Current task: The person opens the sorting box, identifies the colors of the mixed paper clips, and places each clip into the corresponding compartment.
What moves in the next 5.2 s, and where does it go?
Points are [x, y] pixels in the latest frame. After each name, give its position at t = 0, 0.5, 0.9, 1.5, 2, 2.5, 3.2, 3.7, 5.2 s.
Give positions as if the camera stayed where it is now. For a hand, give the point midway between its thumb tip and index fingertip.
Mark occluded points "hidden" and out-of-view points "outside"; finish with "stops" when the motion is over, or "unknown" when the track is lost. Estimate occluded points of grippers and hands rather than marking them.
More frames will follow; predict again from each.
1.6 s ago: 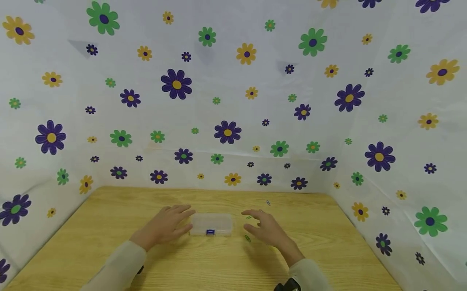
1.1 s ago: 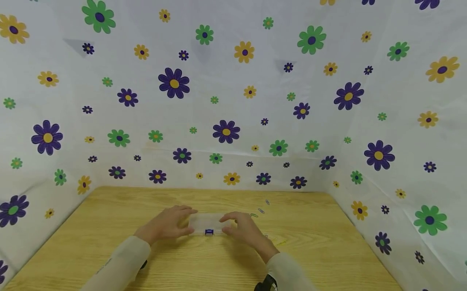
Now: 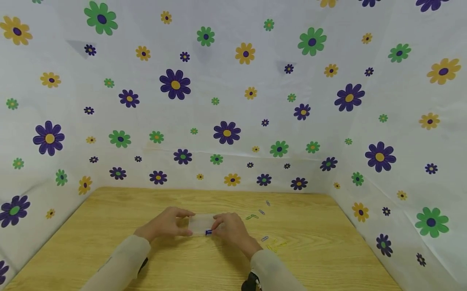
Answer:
right hand: [214, 228] [214, 228] [214, 228] [214, 228] [215, 233] [215, 233] [218, 225] [220, 225] [222, 204]

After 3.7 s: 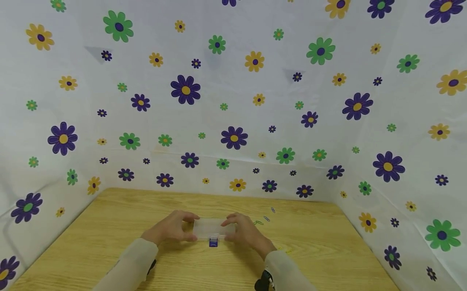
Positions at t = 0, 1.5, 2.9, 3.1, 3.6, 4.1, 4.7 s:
right hand: [225, 230] [228, 208] [225, 205] [224, 203] [224, 208] stops

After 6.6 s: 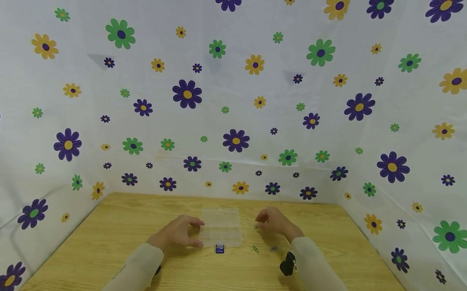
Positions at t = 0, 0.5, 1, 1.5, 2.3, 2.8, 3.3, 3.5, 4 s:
green paper clip: hidden [262, 225] [263, 226] [262, 226] [261, 221] [250, 219] [240, 221] [236, 223] [231, 223]
right hand: [258, 221] [264, 223] [266, 224] [266, 223] [265, 219] [252, 217] [243, 220] [240, 220] [235, 222]

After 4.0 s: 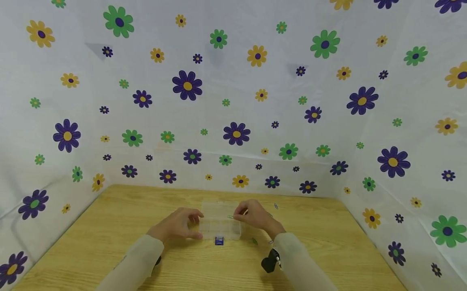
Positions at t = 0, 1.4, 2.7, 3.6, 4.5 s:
green paper clip: [231, 217] [208, 228] [207, 233] stops
right hand: [235, 215] [212, 224] [238, 213] [257, 216] [259, 218]

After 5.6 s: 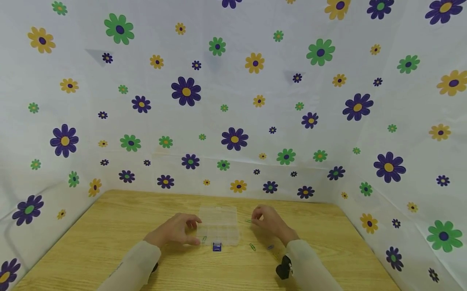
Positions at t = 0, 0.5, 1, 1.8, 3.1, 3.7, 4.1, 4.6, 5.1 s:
green paper clip: [248, 221] [240, 220] [231, 220] [218, 225] [206, 235] stops
right hand: [253, 219] [243, 217] [235, 218] [224, 222] [210, 231] [213, 226] [225, 216] [242, 214] [260, 213]

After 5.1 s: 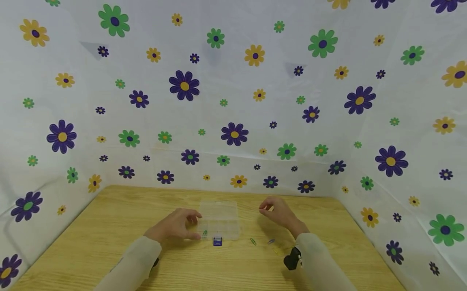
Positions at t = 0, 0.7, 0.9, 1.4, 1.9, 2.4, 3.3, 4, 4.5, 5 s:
blue paper clip: hidden [267, 214] [267, 214] [265, 216] [258, 215] [248, 214] [233, 220] [223, 227] [221, 231] [222, 231]
right hand: [260, 208] [268, 211] [268, 212] [269, 214] [261, 213] [252, 212] [238, 217] [228, 224] [226, 228] [227, 228]

